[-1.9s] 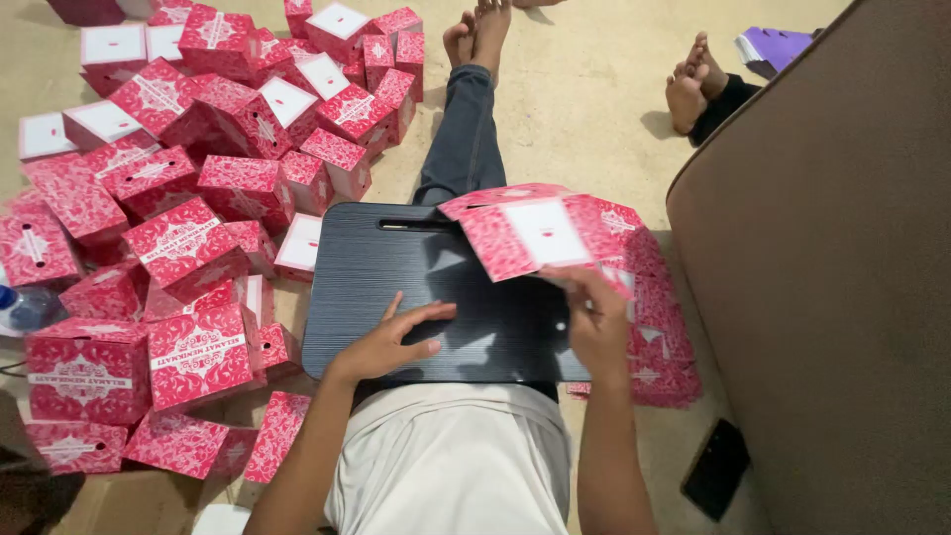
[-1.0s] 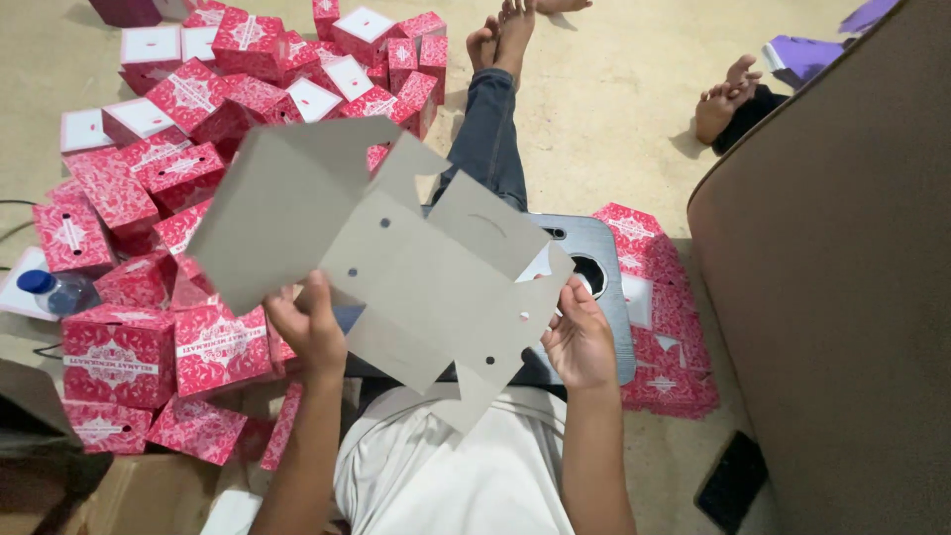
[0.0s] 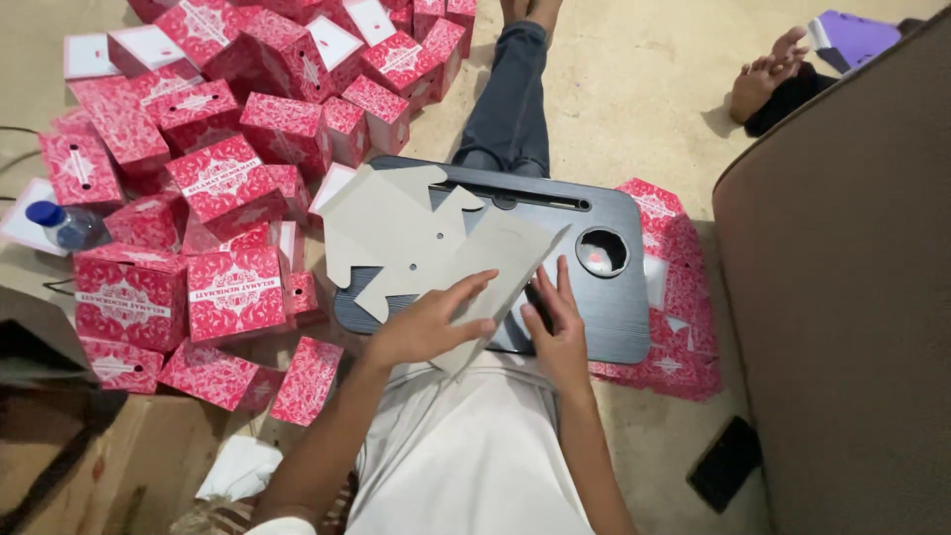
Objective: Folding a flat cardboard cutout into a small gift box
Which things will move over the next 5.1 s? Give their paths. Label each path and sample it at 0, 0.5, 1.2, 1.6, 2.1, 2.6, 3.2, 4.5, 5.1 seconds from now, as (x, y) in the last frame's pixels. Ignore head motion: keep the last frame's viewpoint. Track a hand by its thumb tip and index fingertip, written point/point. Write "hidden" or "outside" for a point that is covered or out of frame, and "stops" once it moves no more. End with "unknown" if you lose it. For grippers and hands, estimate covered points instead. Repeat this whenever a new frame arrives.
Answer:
pink patterned cardboard box cutout: (443, 265) (429, 253) (429, 248) (428, 249) (429, 248) (433, 249) (473, 220) (476, 264) (474, 263)
left hand: (495, 327)/(496, 271) (474, 331)/(481, 282) (484, 330)/(486, 280) (484, 329)/(486, 280) (485, 331)/(486, 278) (484, 328)/(478, 289) (475, 336)/(491, 321) (448, 259)/(456, 250) (420, 230)/(419, 212)
right hand: (522, 307)/(540, 267) (482, 345)/(481, 326) (506, 308)/(506, 302) (517, 289)/(518, 284) (511, 312)/(508, 304) (511, 321)/(518, 296) (548, 312)/(569, 280) (534, 320)/(552, 289) (515, 321)/(531, 287)

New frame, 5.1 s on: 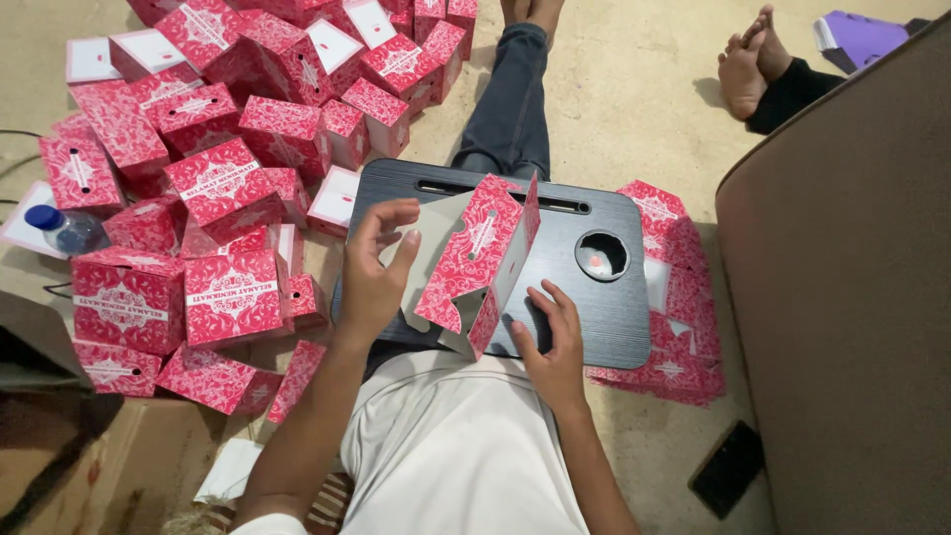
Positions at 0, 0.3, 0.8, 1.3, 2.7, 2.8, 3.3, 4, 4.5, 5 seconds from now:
left hand: (416, 232)/(416, 214) (448, 258)/(462, 244) (478, 325)/(489, 262) (482, 337)/(488, 271) (480, 336)/(459, 253) (483, 336)/(459, 255) (485, 337)/(458, 256) (510, 326)/(465, 257) stops
right hand: (514, 323)/(530, 289) (473, 328)/(472, 297) (472, 363)/(484, 311) (501, 343)/(526, 287) (502, 334)/(525, 284) (512, 321)/(540, 273) (490, 345)/(505, 294) (501, 323)/(533, 271) (510, 317)/(542, 268) (511, 315)/(543, 266)

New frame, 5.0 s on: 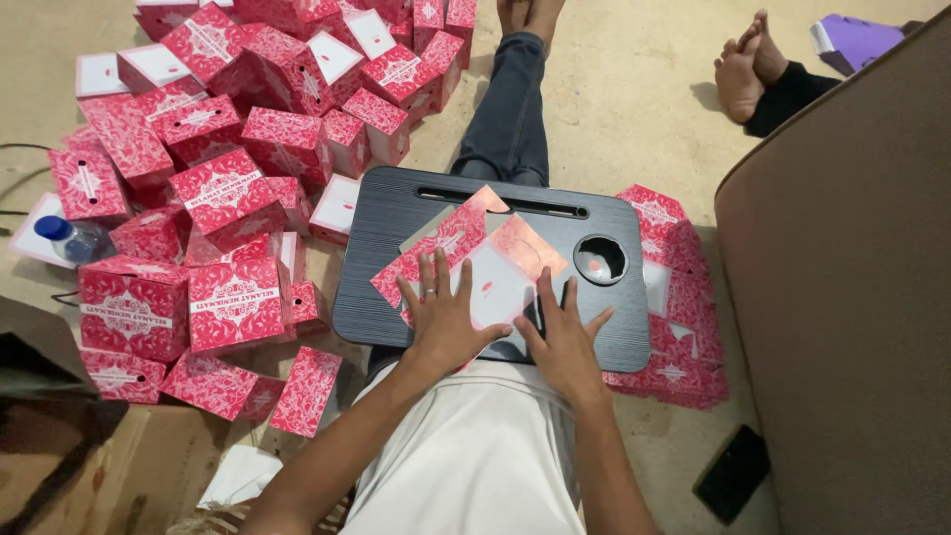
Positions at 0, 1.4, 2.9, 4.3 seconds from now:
pink patterned cardboard box cutout: (470, 269) (472, 278) (552, 379) (520, 289)
left hand: (512, 331)/(466, 263) (500, 341)/(481, 249) (495, 474)/(496, 439) (371, 270)/(396, 268)
right hand: (512, 319)/(543, 270) (529, 364)/(518, 357) (600, 344)/(554, 311) (633, 323)/(636, 314)

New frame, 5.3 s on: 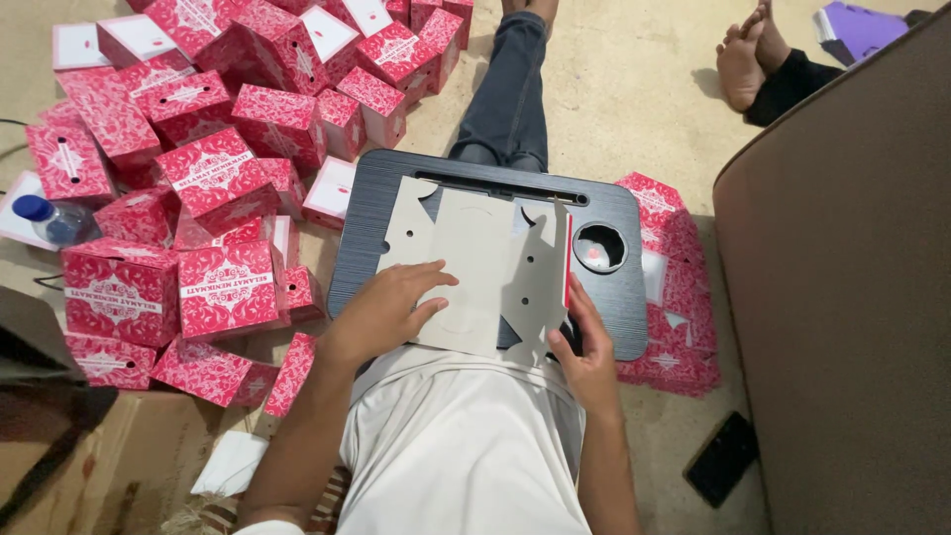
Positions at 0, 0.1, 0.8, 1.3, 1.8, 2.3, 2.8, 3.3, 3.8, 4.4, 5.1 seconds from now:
pink patterned cardboard box cutout: (483, 275) (480, 274) (461, 265) (446, 247) (446, 245) (442, 246) (441, 246) (442, 245) (441, 250) (483, 246) (474, 238)
left hand: (444, 302)/(455, 282) (444, 302)/(456, 281) (461, 318)/(464, 269) (479, 305)/(457, 247) (483, 313)/(459, 245) (482, 311)/(457, 243) (480, 312)/(435, 236) (486, 303)/(435, 237) (501, 292)/(492, 268) (492, 349)/(500, 354) (511, 363)/(507, 338)
right hand: (548, 330)/(566, 285) (541, 336)/(556, 290) (500, 351)/(500, 318) (484, 358)/(478, 328) (524, 319)/(514, 283) (531, 290)/(528, 254) (516, 326)/(505, 290) (510, 296)/(517, 265) (487, 346)/(498, 294) (567, 328)/(536, 294) (546, 323)/(575, 284)

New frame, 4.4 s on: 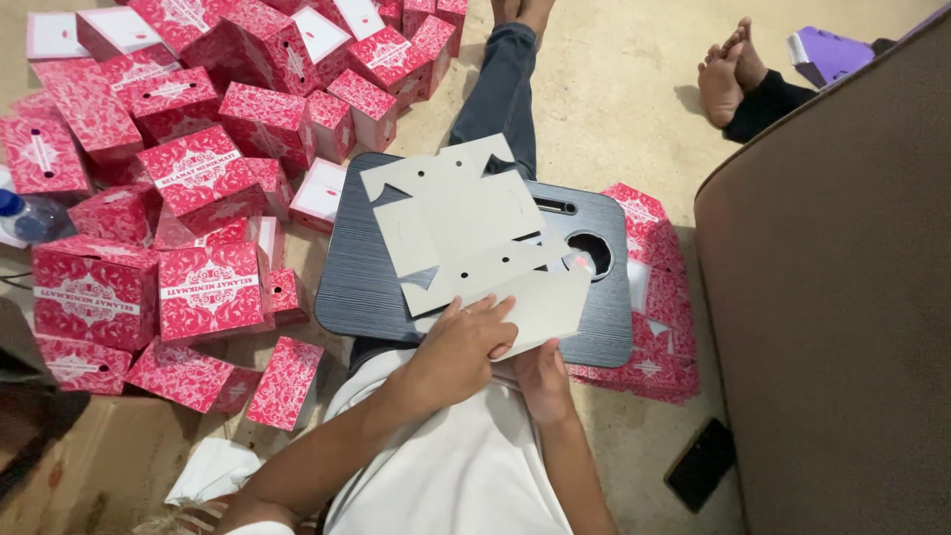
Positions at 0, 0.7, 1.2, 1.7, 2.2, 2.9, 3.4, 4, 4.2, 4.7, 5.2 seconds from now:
pink patterned cardboard box cutout: (475, 250) (466, 241) (462, 240) (508, 237) (513, 234) (511, 232) (511, 245) (506, 244) (505, 245) (506, 245) (503, 255)
left hand: (483, 352)/(492, 357) (501, 366)/(497, 341) (511, 335)/(493, 285) (510, 321)/(500, 288) (501, 340)/(501, 282) (487, 343)/(505, 299) (468, 356)/(488, 322) (472, 338)/(504, 273) (474, 338)/(494, 279) (469, 337)/(497, 279) (435, 343)/(478, 292)
right hand: (557, 331)/(527, 298) (536, 327)/(565, 289) (522, 329)/(530, 304) (480, 358)/(486, 329) (497, 353)/(494, 344) (520, 298)/(513, 283) (492, 349)/(515, 299) (485, 329)/(510, 272) (474, 342)/(509, 280) (460, 341)/(524, 256) (474, 360)/(494, 308)

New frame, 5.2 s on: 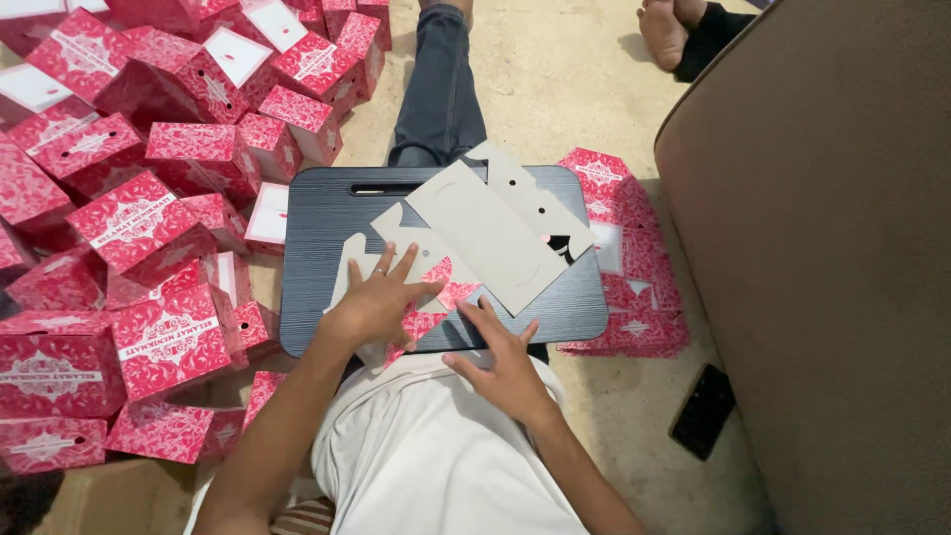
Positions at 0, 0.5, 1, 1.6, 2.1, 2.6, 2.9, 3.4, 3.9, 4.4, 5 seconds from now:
pink patterned cardboard box cutout: (458, 250) (433, 268) (428, 266) (433, 267) (429, 271) (427, 276) (423, 278) (421, 277) (424, 276) (405, 276) (398, 274)
left hand: (407, 350)/(442, 291) (370, 364)/(406, 311) (448, 324)/(455, 283) (493, 305)/(493, 261) (492, 354)/(478, 282) (472, 320)/(476, 302) (469, 310)/(467, 276) (451, 312)/(447, 240) (463, 311)/(478, 284) (428, 330)/(453, 309) (477, 331)/(488, 308)
right hand: (444, 362)/(456, 305) (473, 363)/(464, 324) (480, 334)/(470, 304) (556, 310)/(505, 304) (579, 319)/(558, 293) (535, 322)/(508, 292) (513, 339)/(497, 304) (447, 350)/(462, 285) (467, 304)/(506, 244) (491, 333)/(499, 289) (522, 327)/(526, 326)

